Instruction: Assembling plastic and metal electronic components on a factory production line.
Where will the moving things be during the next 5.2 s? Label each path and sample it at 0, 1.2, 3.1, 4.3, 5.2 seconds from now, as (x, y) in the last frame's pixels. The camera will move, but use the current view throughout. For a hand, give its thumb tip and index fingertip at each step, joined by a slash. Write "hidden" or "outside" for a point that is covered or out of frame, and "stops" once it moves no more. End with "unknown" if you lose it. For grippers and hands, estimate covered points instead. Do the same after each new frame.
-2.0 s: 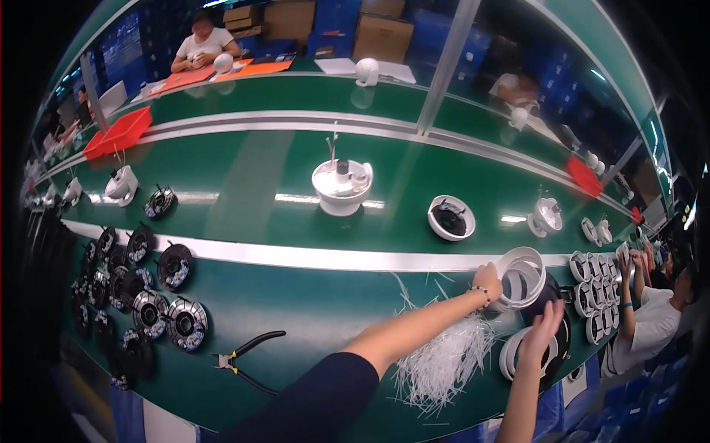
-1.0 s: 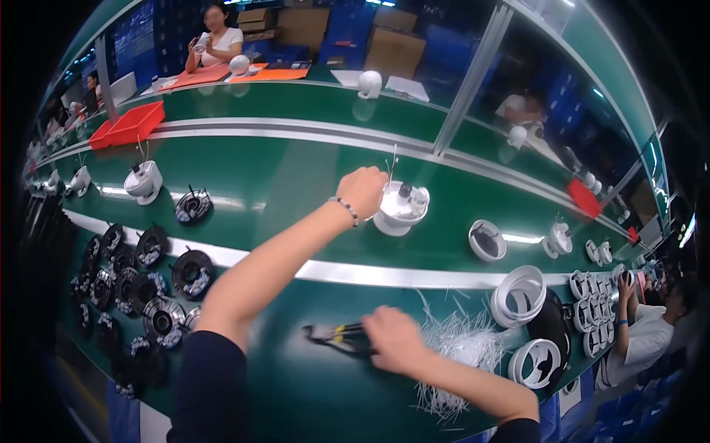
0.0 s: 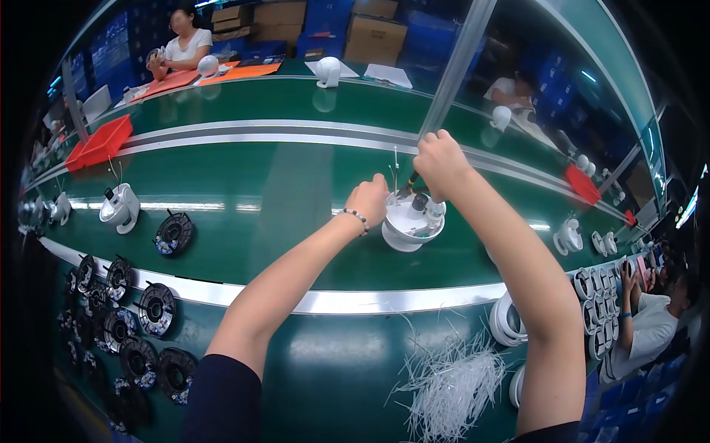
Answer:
cutting pliers with black and yellow handles: (412, 183) (308, 399) (267, 399) stops
stack of white plastic rings: hidden hidden (464, 401) (468, 323) (468, 323)
stack of white plastic rings: (518, 387) (518, 387) (518, 387) (537, 379) (232, 336)
black disc with circuit board: (173, 234) (173, 234) (173, 234) (173, 234) (323, 234)
left hand: (385, 195)/(381, 189) outside (417, 327)/(433, 330) (176, 368)/(178, 344) (122, 439)/(118, 430)
right hand: (443, 188)/(437, 173) (328, 414)/(322, 388) (508, 385)/(465, 345) (513, 401)/(523, 402) (331, 251)/(329, 228)

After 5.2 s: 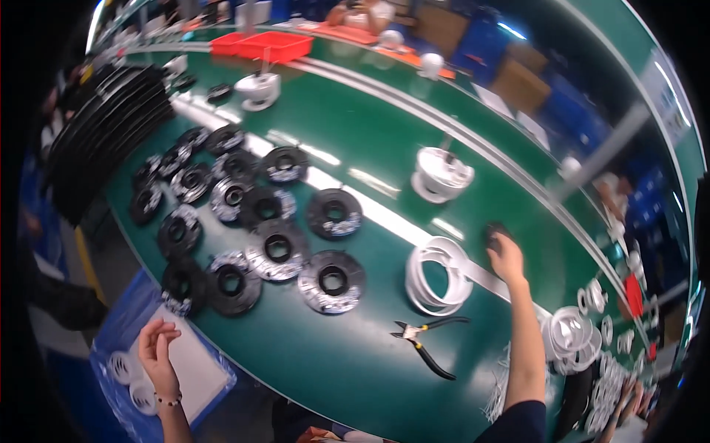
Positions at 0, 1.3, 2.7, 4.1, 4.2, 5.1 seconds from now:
stack of white plastic rings: (144, 396) (157, 401) (557, 396) (570, 384) stops
stack of white plastic rings: (122, 367) (122, 367) (122, 367) (122, 367) (122, 367) (127, 381)
white camera housing with wires: (442, 174) (442, 174) (442, 174) (508, 243) (501, 248) (492, 288)
left hand: (159, 333)/(159, 319) (173, 385)/(169, 387) (547, 393)/(546, 375) (132, 381)/(131, 372) (129, 378)/(128, 372) (144, 347)/(133, 337)
right hand: (490, 251)/(496, 233) (308, 395)/(279, 376) (564, 413)/(563, 401) (517, 245)/(520, 240) (509, 259)/(514, 255) (378, 409)/(377, 377)

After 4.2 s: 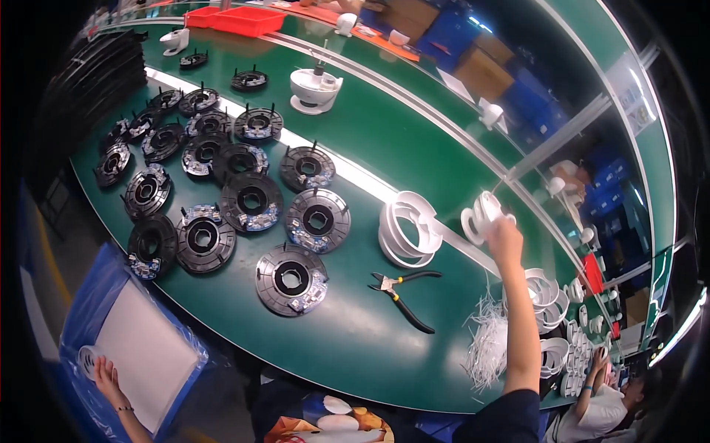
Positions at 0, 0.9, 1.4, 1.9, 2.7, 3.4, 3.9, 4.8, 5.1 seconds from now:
cutting pliers with black and yellow handles: (395, 287) (395, 287) (395, 287) (395, 287) (395, 287) (395, 287) (405, 295) (418, 347) (427, 348)
stack of white plastic rings: (410, 229) (410, 229) (410, 229) (410, 229) (410, 229) (410, 229) (410, 229) (397, 220) (389, 233)
stack of white plastic rings: (89, 361) (98, 370) (122, 371) (182, 326) (528, 392) (551, 374) stops
white camera housing with wires: (484, 218) (476, 255) stops
left hand: (100, 365)/(99, 358) (113, 329)/(102, 320) (144, 360)/(130, 357) (144, 363)/(163, 321) (514, 395)/(517, 364) (379, 214)/(430, 109) (435, 223)/(468, 188) (436, 279)/(445, 259) (468, 237)/(471, 226)
right hand: (490, 231)/(495, 227) (368, 380)/(368, 344) (355, 386)/(357, 351) (354, 421)/(367, 357) (525, 420)/(527, 412) (425, 324)/(419, 270) (433, 319)/(420, 284) (432, 358)/(428, 318) (441, 358)/(433, 324)

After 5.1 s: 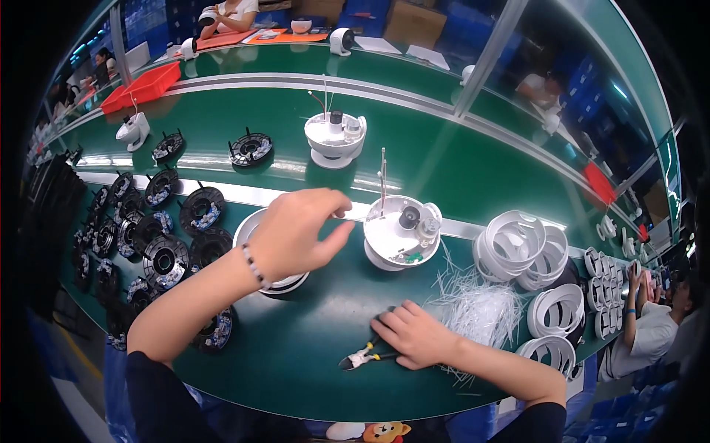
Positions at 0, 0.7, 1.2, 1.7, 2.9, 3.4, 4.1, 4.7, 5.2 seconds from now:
cutting pliers with black and yellow handles: (369, 353) (415, 187) (396, 199) (524, 164) (475, 158) (430, 208) (423, 211) (531, 180) (384, 359)
white camera housing with wires: (335, 137) (335, 137) (335, 137) (335, 137) (417, 172) (416, 223) (416, 223) (416, 223) (374, 154)
left hand: (346, 226)/(345, 212) (362, 216)/(355, 214) (360, 217)/(354, 214) (385, 224)/(380, 167) (397, 200)/(402, 195) (381, 231)/(383, 213) (385, 219)/(381, 214) (427, 225)/(433, 174) (348, 152)/(357, 154)
right hand: (403, 356)/(377, 323) (454, 179)/(437, 165) (439, 188)/(426, 180) (546, 178)/(542, 141) (502, 176)/(498, 144) (461, 214)/(449, 191) (454, 216)/(448, 200) (540, 200)/(545, 165) (407, 375)/(401, 340)

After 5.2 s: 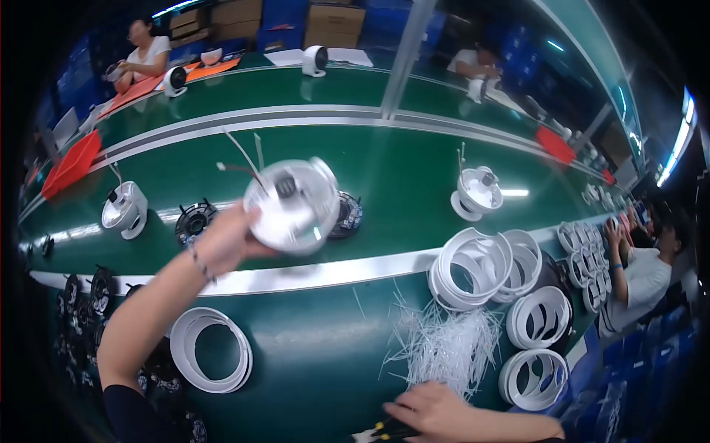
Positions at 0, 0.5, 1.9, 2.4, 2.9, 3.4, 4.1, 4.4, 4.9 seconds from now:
cutting pliers with black and yellow handles: (379, 432) (333, 423) (333, 423) (333, 423) (333, 423) (333, 423) (333, 423) (347, 414) (251, 90)
white camera housing with wires: (292, 205) (373, 158) stops
black disc with circuit board: (345, 215) (348, 216) hidden (88, 408) hidden hidden hidden hidden hidden
black disc with circuit board: (195, 224) (195, 224) hidden (91, 412) hidden hidden hidden hidden hidden
left hand: (265, 207)/(278, 203) (341, 194)/(315, 190) unknown
right hand: (411, 436)/(392, 406) (357, 440)/(349, 394) (247, 324)/(237, 294) (289, 317)/(286, 294) (291, 436)/(275, 427) outside outside/(343, 407) (389, 418)/(350, 390) (303, 92)/(256, 61)

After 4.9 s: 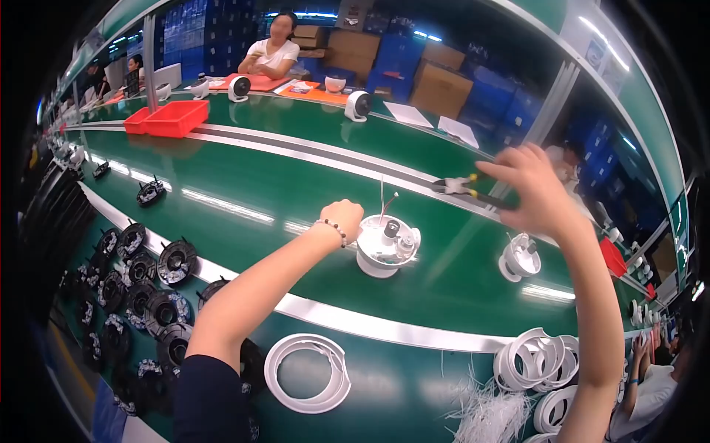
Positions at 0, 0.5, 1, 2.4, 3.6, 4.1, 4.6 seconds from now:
cutting pliers with black and yellow handles: (469, 186) (416, 212) (426, 227) outside (421, 432) (421, 432) hidden
single white plastic ring: hidden hidden hidden hidden (371, 380) (377, 411) (414, 415)
black disc with circuit board: (151, 193) (151, 193) (151, 193) (151, 193) (151, 193) (151, 193) (225, 221)
left hand: (356, 230)/(356, 218) (376, 212)/(372, 211) (391, 216)/(387, 215) (353, 334)/(363, 305) (322, 392)/(318, 367) (343, 434)/(350, 425) (220, 217)/(211, 205)
right hand: (508, 212)/(485, 168) (443, 224)/(428, 200) (453, 238)/(439, 216) outside/(379, 434) (356, 435)/(395, 354) outside/(421, 368) outside/(440, 373)

